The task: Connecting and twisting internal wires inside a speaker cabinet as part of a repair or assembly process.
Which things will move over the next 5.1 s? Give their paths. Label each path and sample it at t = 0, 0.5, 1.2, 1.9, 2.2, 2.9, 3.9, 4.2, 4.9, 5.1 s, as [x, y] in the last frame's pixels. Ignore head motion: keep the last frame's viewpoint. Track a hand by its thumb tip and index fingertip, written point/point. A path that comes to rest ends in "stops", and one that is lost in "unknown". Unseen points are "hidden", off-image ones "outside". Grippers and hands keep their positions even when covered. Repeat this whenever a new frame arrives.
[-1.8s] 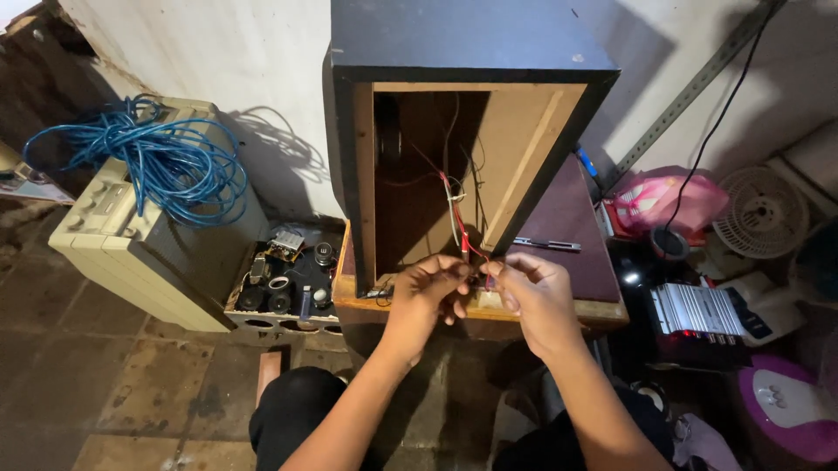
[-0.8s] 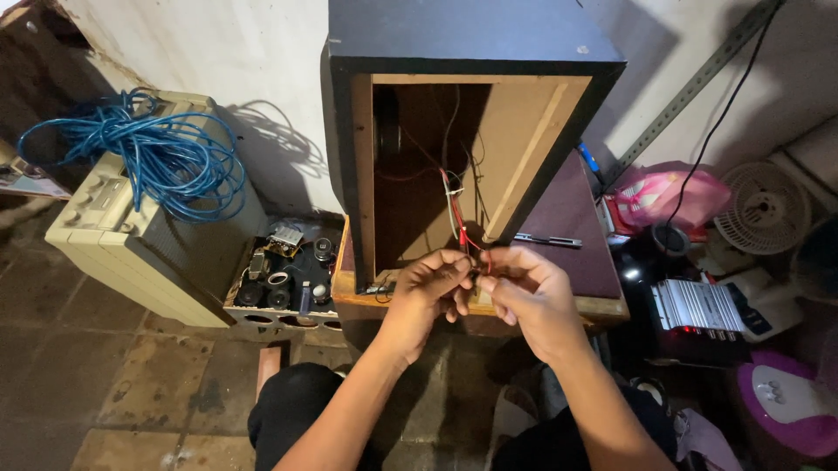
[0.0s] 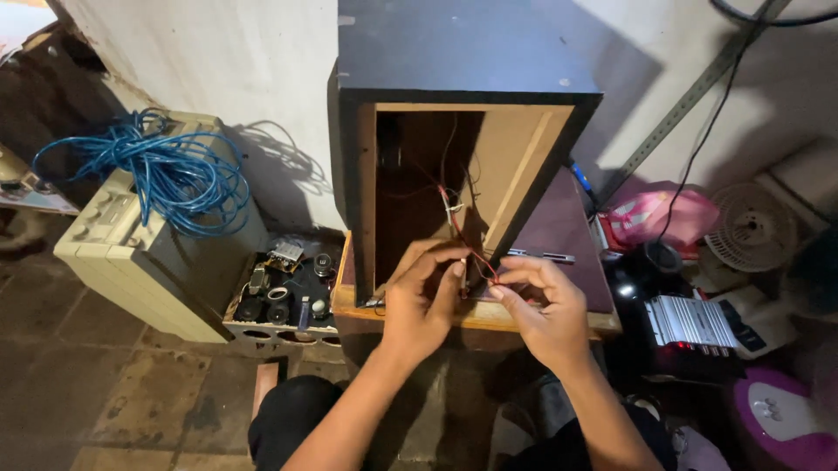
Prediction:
thin red and black speaker wires: [482, 262] [503, 244] [503, 241] [493, 239] [497, 242] [500, 251] [501, 244] [500, 244] [480, 255] [474, 258]
left hand: [456, 262]/[467, 247] [487, 243]/[488, 240] [472, 237]/[482, 240] [457, 230]/[477, 218] [491, 259]/[492, 237] [493, 257]/[496, 254] [484, 240]/[488, 234] [482, 241]/[485, 234] [461, 246]/[456, 242] [473, 277]/[477, 276]
right hand: [493, 290]/[503, 264] [521, 250]/[517, 232] [528, 238]/[527, 229] [533, 238]/[534, 228] [529, 243]/[534, 232] [524, 239]/[525, 233] [534, 237]/[532, 229] [527, 243]/[524, 235] [494, 283]/[486, 276] [492, 287]/[479, 278]

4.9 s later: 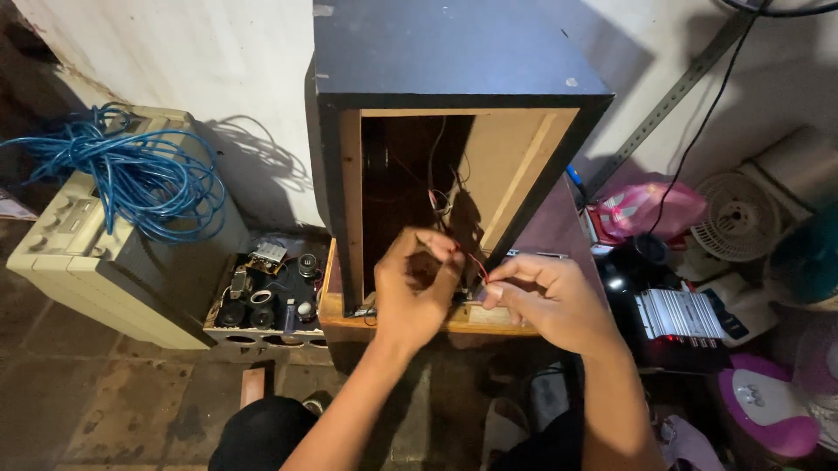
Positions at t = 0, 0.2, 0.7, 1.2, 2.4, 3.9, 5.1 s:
white cable with red tape: [448, 238] [448, 238] [455, 257] [457, 256] [457, 254] [450, 256] [444, 243]
left hand: [455, 254]/[450, 250] [469, 285]/[472, 284] [472, 297]/[472, 295] [470, 298]/[468, 298] [468, 291]/[466, 287] [457, 292]/[459, 280] [464, 284]/[464, 267]
right hand: [491, 292]/[482, 284] [488, 295]/[474, 286] [489, 294]/[475, 287] [481, 286]/[467, 281] [484, 278]/[472, 274] [478, 287]/[468, 278] [472, 274]/[469, 272]

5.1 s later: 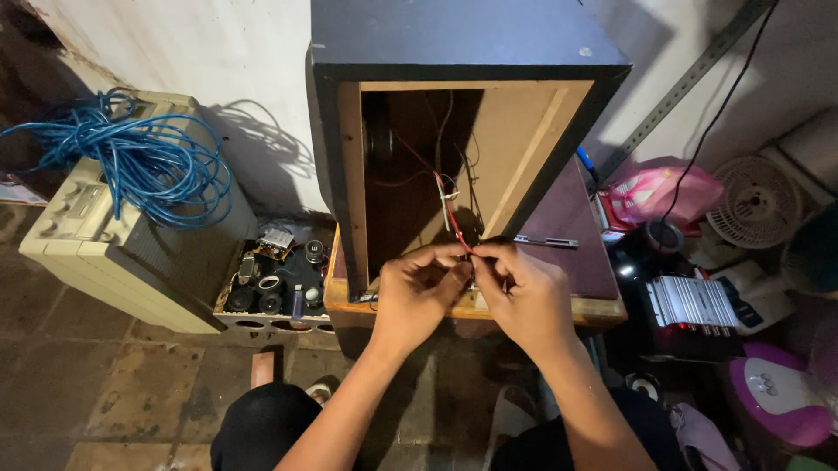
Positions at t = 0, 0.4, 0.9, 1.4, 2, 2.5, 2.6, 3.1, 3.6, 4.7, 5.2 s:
left hand: [470, 271]/[470, 253] [473, 254]/[473, 249] [465, 256]/[463, 256] [463, 257]/[464, 260] [451, 242]/[459, 249] [491, 277]/[482, 259] [489, 275]/[484, 258] [491, 276]/[487, 266] [485, 278]/[480, 287] [473, 274]/[471, 283] [459, 272]/[456, 278]
right hand: [478, 260]/[475, 259] [479, 257]/[476, 262] [488, 258]/[477, 261] [484, 255]/[477, 256] [480, 291]/[472, 281] [492, 285]/[485, 276] [495, 284]/[488, 275] [500, 281]/[492, 273] [493, 287]/[486, 291] [513, 151]/[516, 156] [538, 200]/[551, 200]

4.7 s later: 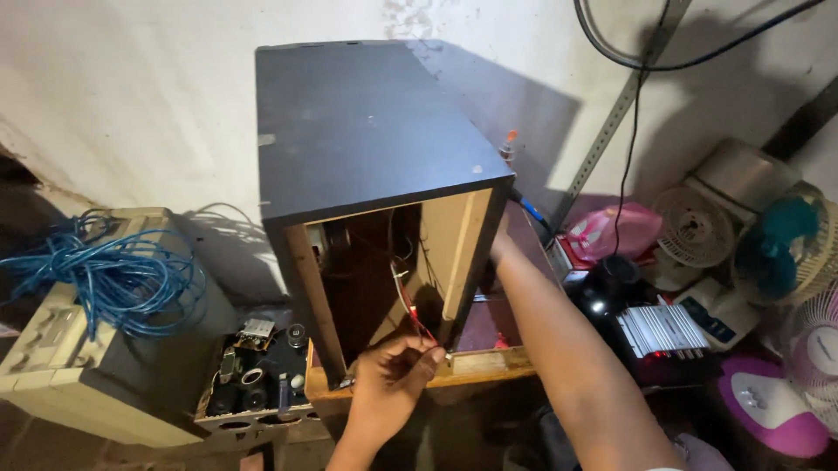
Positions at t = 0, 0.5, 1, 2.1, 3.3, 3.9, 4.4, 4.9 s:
thin red and black speaker wires: [427, 334] [419, 331] [430, 326] [430, 324] [437, 327] [439, 322] [432, 321] [430, 324]
left hand: [440, 351]/[440, 360] [428, 350]/[426, 357] [441, 345]/[440, 360] [444, 344]/[450, 350] [445, 344]/[436, 331] [450, 346]/[441, 333] [436, 347]/[436, 330] [421, 333]/[430, 326]
right hand: [468, 220]/[472, 223] [496, 263]/[508, 261] [498, 285]/[495, 283] [456, 352]/[454, 349] [455, 357]/[457, 351] [457, 343]/[454, 333] [447, 335]/[446, 317] [440, 341]/[443, 318]

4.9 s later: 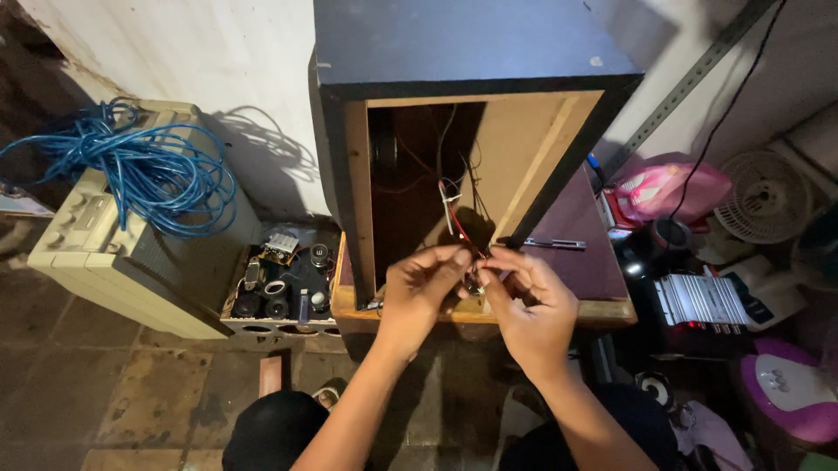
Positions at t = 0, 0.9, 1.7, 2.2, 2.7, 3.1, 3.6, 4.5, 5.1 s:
thin red and black speaker wires: [475, 253] [479, 252] [490, 256] [488, 254] [469, 266] [467, 269] [460, 266] [458, 262] [458, 259]
white cable with red tape: [456, 235] [463, 250] [473, 250] [471, 249] [456, 252] [449, 251] [425, 247] stops
left hand: [465, 260]/[474, 255] [448, 249]/[459, 256] [468, 269]/[477, 250] [459, 279]/[464, 264] [464, 270]/[463, 267] [448, 266]/[456, 272] [460, 253]/[439, 274] [473, 272]/[428, 274] [480, 276]/[434, 277]
right hand: [483, 272]/[491, 247] [496, 269]/[502, 251] [508, 277]/[511, 258] [508, 276]/[514, 257] [489, 289]/[481, 272] [470, 303]/[467, 279] [502, 279]/[494, 261] [477, 297]/[483, 280] [483, 297]/[485, 286]

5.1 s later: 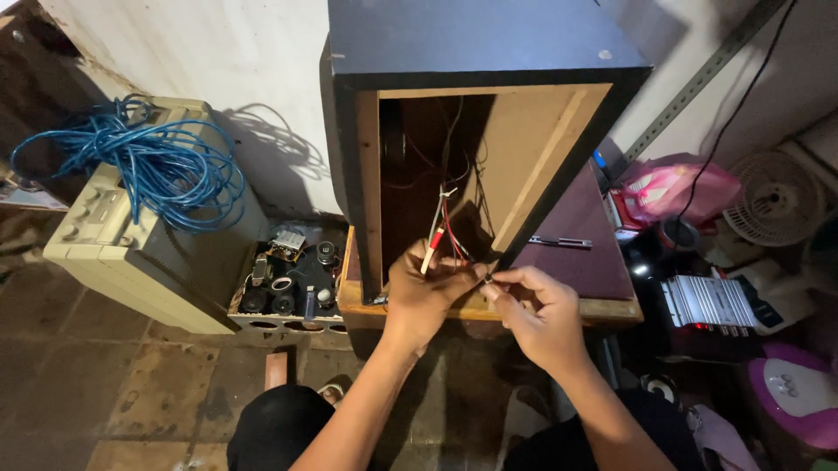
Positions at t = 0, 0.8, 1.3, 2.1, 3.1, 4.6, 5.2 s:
thin red and black speaker wires: [465, 254] [469, 255] [480, 257] [484, 251] [474, 258] [470, 246] [467, 243]
white cable with red tape: [436, 239] [443, 240] [460, 243] [461, 245] [459, 238] [454, 230] [450, 228]
left hand: [487, 270]/[441, 270] [493, 267]/[457, 269] [467, 251]/[474, 258] [467, 258]/[467, 255] [474, 272]/[475, 260] [475, 268]/[476, 252] [479, 259]/[479, 251]
right hand: [489, 292]/[491, 281] [491, 281]/[488, 285] [506, 286]/[501, 281] [490, 282]/[497, 274] [483, 286]/[484, 277] [484, 253]/[478, 256] [485, 257]/[480, 257]

